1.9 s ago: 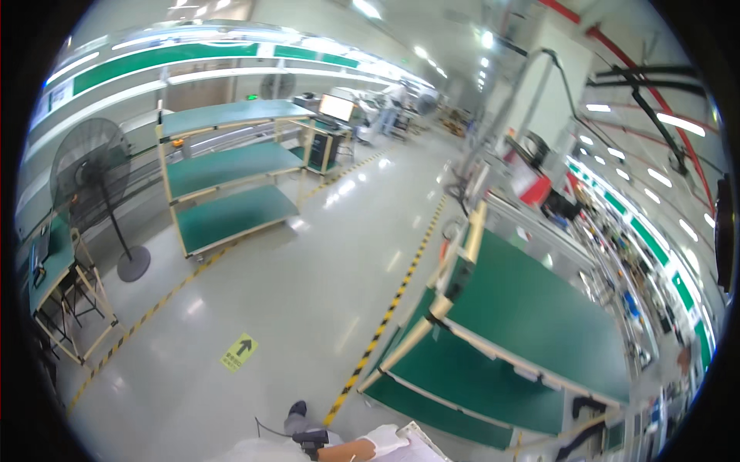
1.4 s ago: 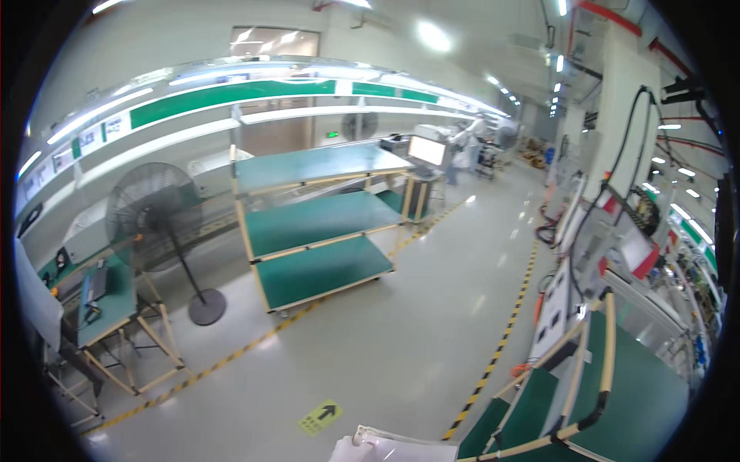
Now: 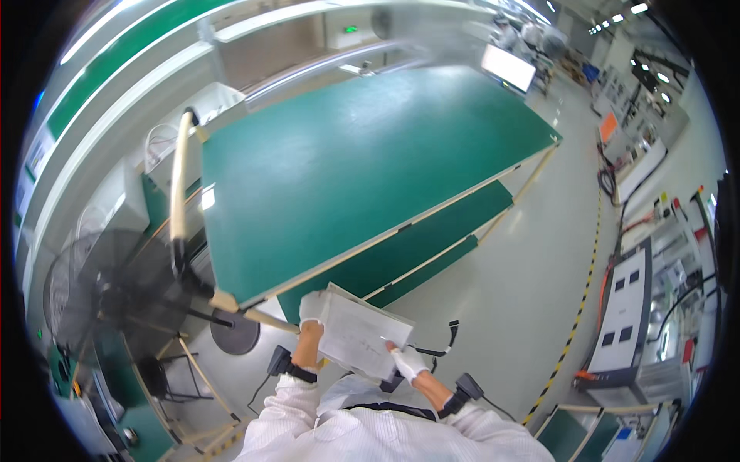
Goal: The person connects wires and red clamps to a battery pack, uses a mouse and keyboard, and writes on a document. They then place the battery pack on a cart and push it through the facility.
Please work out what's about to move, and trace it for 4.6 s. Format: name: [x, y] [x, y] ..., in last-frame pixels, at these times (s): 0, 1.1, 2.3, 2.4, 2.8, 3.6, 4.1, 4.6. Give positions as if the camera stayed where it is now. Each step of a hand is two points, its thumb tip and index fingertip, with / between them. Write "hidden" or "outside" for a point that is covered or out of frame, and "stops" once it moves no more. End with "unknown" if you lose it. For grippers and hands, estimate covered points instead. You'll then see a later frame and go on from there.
blue battery pack with white paper on top: [363, 335] [353, 276] hidden hidden hidden hidden hidden [313, 289]
left hand: [329, 296]/[325, 296] [370, 257]/[368, 252] outside outside outside unknown
right hand: [388, 343]/[393, 352] [383, 325]/[374, 325] outside outside outside unknown

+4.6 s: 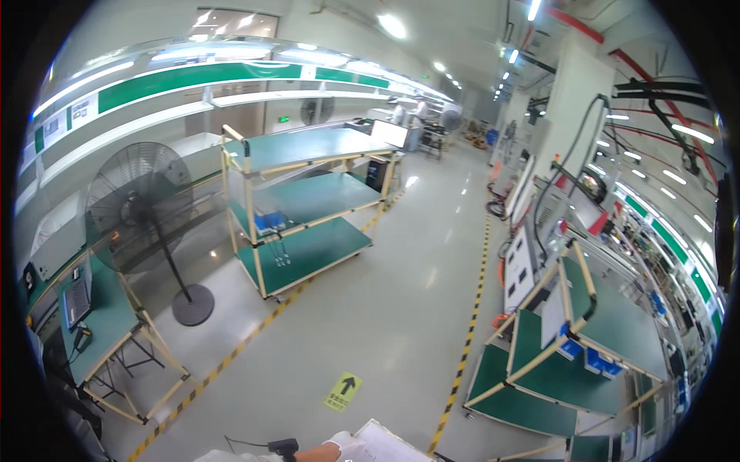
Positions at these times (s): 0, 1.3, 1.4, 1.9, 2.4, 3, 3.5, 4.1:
blue battery pack with white paper on top: [383, 447] [327, 212] [320, 209] hidden hidden hidden hidden hidden
left hand: [363, 442]/[355, 443] [312, 202]/[309, 209] [307, 197]/[302, 202] [292, 214]/[288, 217] [320, 201]/[319, 200] [374, 347]/[376, 349] [382, 441]/[383, 440] outside
right hand: outside [340, 223]/[341, 232] [329, 219]/[332, 228] [297, 218]/[297, 222] [346, 249]/[343, 252] [305, 393]/[302, 386] [317, 456]/[315, 456] unknown

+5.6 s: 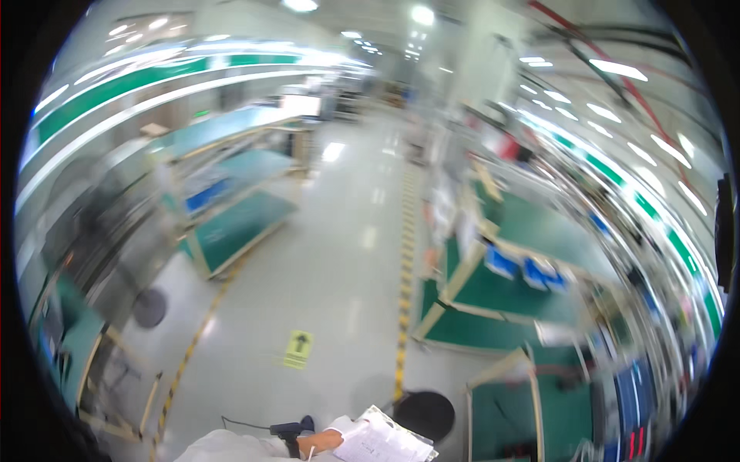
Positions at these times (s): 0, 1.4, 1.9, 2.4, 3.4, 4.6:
blue battery pack with white paper on top: [384, 442] [285, 208] [260, 168] hidden hidden hidden
left hand: [367, 421]/[353, 426] [270, 202]/[266, 213] [245, 165]/[244, 171] [219, 178]/[214, 184] [323, 237]/[326, 242] [465, 272]/[465, 271]
right hand: [403, 440]/[401, 441] [304, 207]/[307, 216] [272, 170]/[273, 178] [231, 198]/[231, 202] [318, 258]/[319, 262] [351, 375]/[347, 378]

